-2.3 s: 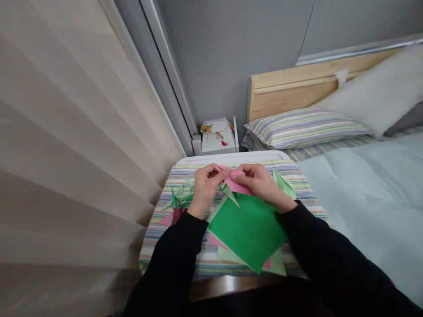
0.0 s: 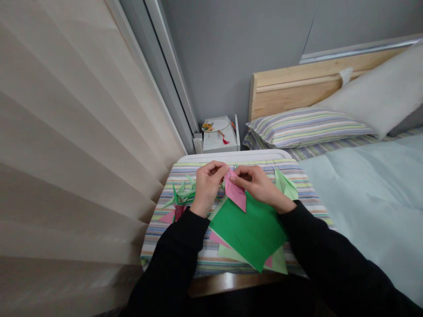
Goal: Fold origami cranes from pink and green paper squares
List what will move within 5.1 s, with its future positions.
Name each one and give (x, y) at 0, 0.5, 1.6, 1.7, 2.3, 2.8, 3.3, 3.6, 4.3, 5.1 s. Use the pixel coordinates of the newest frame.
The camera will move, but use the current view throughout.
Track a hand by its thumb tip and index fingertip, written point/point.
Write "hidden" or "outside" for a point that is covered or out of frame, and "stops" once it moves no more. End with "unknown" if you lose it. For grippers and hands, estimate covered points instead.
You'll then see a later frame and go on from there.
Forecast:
pink folded origami paper: (235, 189) (234, 180) (230, 158) (231, 160) (235, 163) (238, 160) (239, 161) (240, 173) (236, 171) (234, 170)
left hand: (230, 167)/(227, 171) (234, 168)/(230, 173) (223, 163)/(214, 159) (225, 164)/(219, 158) (234, 168)/(232, 170) (234, 167)/(229, 169) (235, 167)/(225, 171) (235, 174)/(224, 169) (237, 171)/(234, 173) (228, 164)/(226, 173)
right hand: (228, 179)/(235, 186) (231, 173)/(236, 180) (241, 162)/(249, 143) (232, 173)/(237, 146) (237, 169)/(239, 167) (239, 166)/(243, 169) (239, 164)/(248, 169) (253, 152)/(259, 151) (236, 166)/(244, 175) (231, 173)/(240, 181)

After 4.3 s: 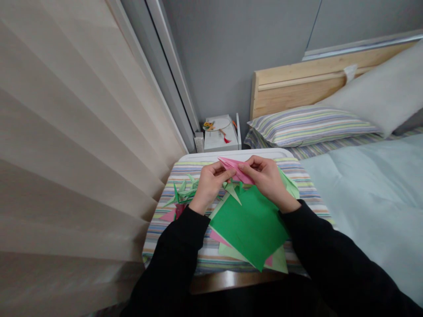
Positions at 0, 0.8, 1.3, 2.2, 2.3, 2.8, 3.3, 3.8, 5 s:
pink folded origami paper: (237, 170) (235, 169) (236, 174) (231, 185) (231, 186) (230, 187) stops
left hand: (238, 170)/(235, 172) (229, 163)/(227, 171) (234, 166)/(234, 171) (242, 176)/(240, 173) (242, 174)/(240, 175) (241, 175)/(239, 178) (241, 174)/(238, 180) stops
right hand: (236, 165)/(245, 173) (232, 172)/(240, 180) (231, 177)/(241, 183) (240, 169)/(245, 171) (240, 169)/(246, 171) (242, 170)/(242, 175) (236, 170)/(241, 177) stops

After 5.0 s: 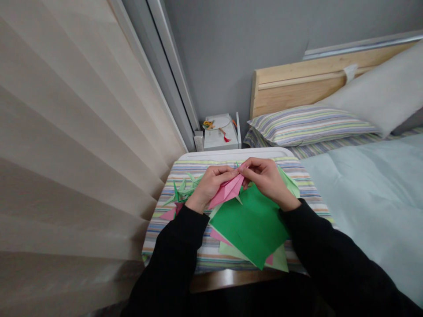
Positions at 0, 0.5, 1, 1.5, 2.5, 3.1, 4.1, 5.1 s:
pink folded origami paper: (229, 188) (231, 180) (238, 187) (240, 188) (232, 172) (234, 174) (238, 175) (238, 176)
left hand: (241, 173)/(238, 181) (238, 165)/(238, 170) (240, 170)/(235, 184) (243, 173)/(235, 183) (235, 165)/(231, 169) (229, 168)/(229, 170) (237, 173)/(229, 159) (234, 167)/(230, 172)
right hand: (236, 169)/(242, 175) (243, 160)/(241, 168) (238, 168)/(242, 173) (239, 170)/(240, 174) (234, 173)/(237, 174) (239, 177)/(241, 180) (235, 177)/(239, 171) (231, 173)/(235, 180)

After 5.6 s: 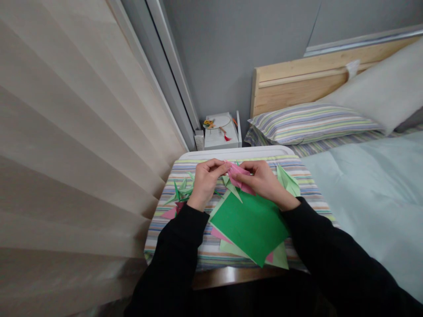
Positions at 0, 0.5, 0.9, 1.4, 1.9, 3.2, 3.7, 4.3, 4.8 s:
pink folded origami paper: (239, 177) (239, 177) (239, 182) (232, 176) (225, 151) (234, 166) stops
left hand: (232, 165)/(229, 167) (235, 166)/(232, 170) (235, 167)/(234, 170) (229, 161)/(227, 168) (212, 153)/(209, 158) (239, 171)/(238, 172) (246, 175)/(243, 173) (244, 173)/(242, 175) (237, 168)/(232, 175)
right hand: (232, 174)/(239, 181) (233, 171)/(235, 176) (234, 169)/(237, 176) (235, 173)/(238, 178) (248, 159)/(248, 160) (238, 167)/(241, 161) (240, 168)/(243, 170) (244, 158)/(255, 157) (243, 162)/(247, 163)

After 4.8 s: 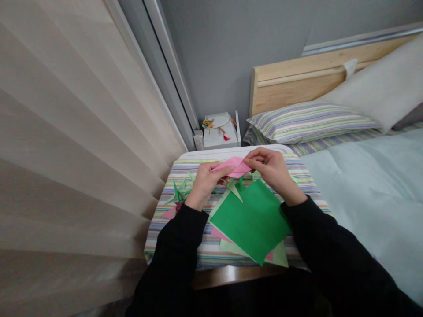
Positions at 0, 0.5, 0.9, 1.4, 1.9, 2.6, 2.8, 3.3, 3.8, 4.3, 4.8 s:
pink folded origami paper: (235, 167) (230, 167) (230, 167) (230, 169) (231, 170) (231, 174) (229, 170) (233, 164) (231, 160) (238, 154) (236, 159)
left hand: (236, 168)/(231, 174) (234, 164)/(228, 170) (235, 165)/(229, 169) (234, 165)/(226, 173) (233, 166)/(225, 175) (233, 163)/(226, 175) (234, 162)/(228, 173) (231, 162)/(231, 154) (227, 161)/(229, 160) (232, 163)/(232, 158) (226, 160)/(227, 162)
right hand: (242, 161)/(246, 162) (232, 169)/(237, 173) (234, 169)/(235, 171) (235, 168)/(236, 173) (234, 166)/(238, 175) (231, 172)/(239, 178) (228, 182)/(236, 176) (248, 162)/(240, 165) (234, 173)/(231, 168) (239, 163)/(242, 162) (236, 169)/(238, 154)

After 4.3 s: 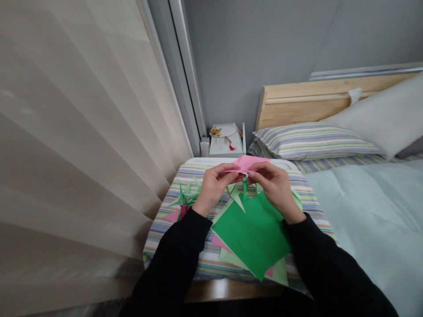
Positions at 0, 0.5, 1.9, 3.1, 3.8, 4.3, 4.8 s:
pink folded origami paper: (246, 165) (244, 169) (247, 167) (240, 170) (243, 178) stops
left hand: (240, 173)/(240, 168) (235, 169)/(235, 171) (245, 176)/(241, 177) (235, 168)/(221, 159) (240, 174)/(236, 171) (241, 174)/(237, 178) (240, 174)/(237, 177)
right hand: (247, 173)/(249, 172) (243, 179)/(246, 164) (249, 172)/(251, 176) (241, 179)/(252, 168) (238, 178)/(240, 180) (239, 177)/(240, 183) (238, 177)/(241, 187)

